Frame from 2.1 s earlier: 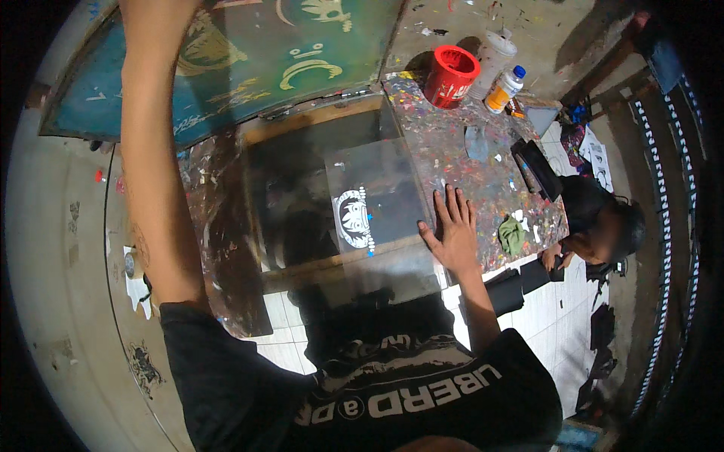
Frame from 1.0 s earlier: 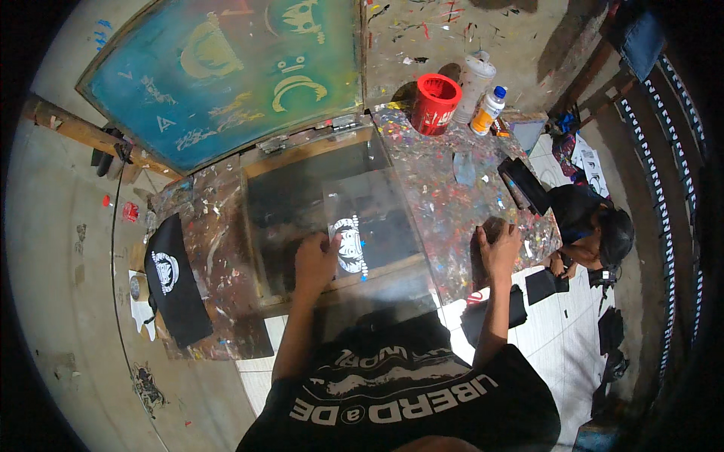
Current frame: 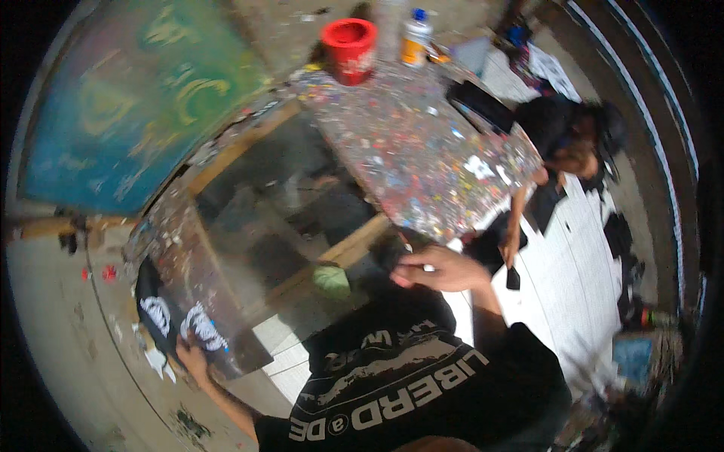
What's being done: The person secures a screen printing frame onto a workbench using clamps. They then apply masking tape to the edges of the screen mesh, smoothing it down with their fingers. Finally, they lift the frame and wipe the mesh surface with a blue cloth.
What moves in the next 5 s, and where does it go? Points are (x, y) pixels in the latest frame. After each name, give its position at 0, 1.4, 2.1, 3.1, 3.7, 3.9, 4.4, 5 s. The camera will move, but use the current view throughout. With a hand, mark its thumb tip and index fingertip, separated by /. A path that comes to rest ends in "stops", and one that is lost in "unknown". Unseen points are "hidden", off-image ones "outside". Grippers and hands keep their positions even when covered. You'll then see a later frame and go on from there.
clear plastic sheet with white logo: (255, 277) (245, 282) (229, 283) (255, 269) stops
blue cloth with yellow patch: hidden hidden hidden hidden hidden hidden (401, 220) (389, 204)
left hand: (186, 329)/(187, 332) (198, 350)/(199, 352) (191, 348)/(190, 348) (206, 347)/(205, 351) (221, 310)/(198, 310) (246, 298)/(222, 294) (241, 302)/(220, 298) (223, 317)/(206, 315)
right hand: (404, 279)/(400, 278) (430, 229)/(439, 229) (418, 217)/(420, 222) (433, 212)/(435, 215) (444, 220)/(445, 223) (450, 229)/(450, 230) (409, 183)/(398, 192) (409, 235)/(392, 208)

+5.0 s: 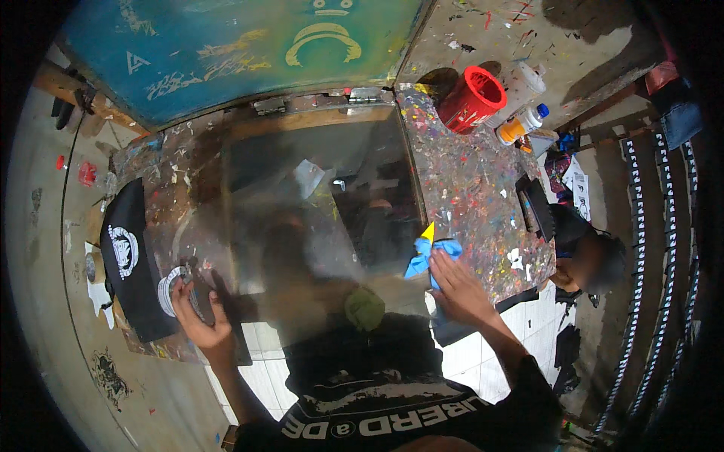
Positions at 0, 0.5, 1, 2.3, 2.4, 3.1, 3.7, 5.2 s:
clear plastic sheet with white logo: (266, 254) (260, 260) (262, 255) (263, 260) (264, 260) (266, 250) (259, 259) (328, 244)
blue cloth with yellow patch: (430, 254) (381, 122) (395, 246) (389, 219) (391, 240) (405, 271) (365, 156) (471, 226)
left hand: (208, 295)/(188, 284) (178, 317)/(155, 311) (180, 313)/(166, 311) (179, 316)/(180, 319) (177, 315)/(178, 317) (170, 311)/(162, 307) (170, 312)/(167, 302) (232, 292)/(241, 277)
right hand: (435, 290)/(432, 260) (386, 140)/(386, 116) (409, 302)/(397, 250) (389, 224)/(383, 196) (394, 254)/(389, 226) (402, 291)/(397, 261) (372, 179)/(364, 151) (469, 231)/(459, 216)

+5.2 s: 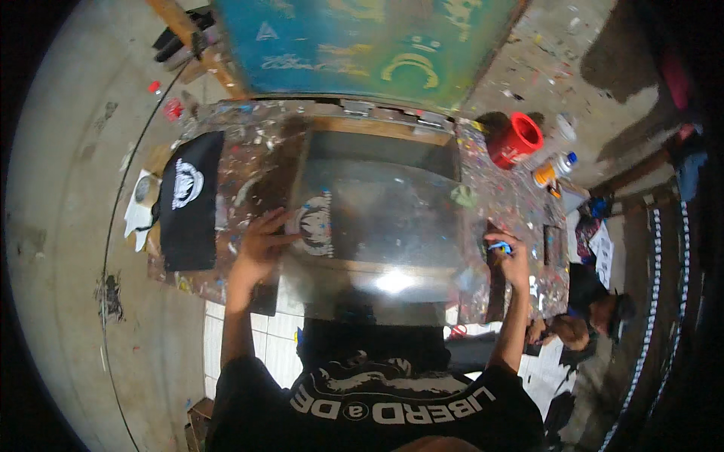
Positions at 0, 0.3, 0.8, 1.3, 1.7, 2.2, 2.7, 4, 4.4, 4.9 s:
clear plastic sheet with white logo: (379, 228) (379, 223) (373, 226) (376, 228) (373, 227) (373, 228) (378, 228) (462, 162) (406, 156) (342, 211)
blue cloth with yellow patch: (499, 246) (470, 234) (384, 256) (395, 237) (390, 283) (382, 200) (379, 295) (335, 238) (390, 217) (440, 191)
left hand: (280, 247)/(295, 235) (338, 270)/(343, 243) (362, 285)/(352, 255) (359, 286)/(352, 255) (352, 285)/(340, 253) (306, 282)/(274, 268) (317, 293)/(294, 269) (580, 84)/(584, 75) (440, 21)/(426, 11) (252, 178)/(255, 176)
right hand: (496, 251)/(490, 235) (468, 247)/(468, 230) (378, 285)/(369, 256) (368, 268)/(373, 231) (391, 308)/(376, 286) (378, 225)/(366, 199) (389, 316)/(376, 298) (323, 261)/(324, 231) (410, 236)/(407, 204) (443, 193)/(440, 182)

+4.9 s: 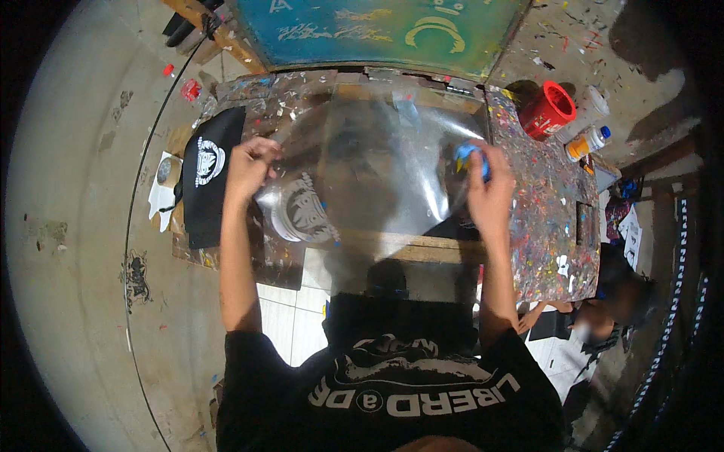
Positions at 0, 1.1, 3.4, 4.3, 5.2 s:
wooden screen printing frame with blue-green mesh: (379, 32) (379, 32) hidden (377, 194) (379, 190)
clear plastic sheet with white logo: (368, 181) (379, 193) (455, 208) hidden hidden
blue cloth with yellow patch: (471, 159) (352, 153) (509, 235) (520, 240) (526, 243)
left hand: (273, 150)/(277, 149) (300, 170)/(297, 168) unknown
right hand: (474, 162)/(470, 150) (355, 182)/(339, 171) (482, 250)/(502, 223) (502, 250)/(514, 227) (505, 248)/(519, 229)

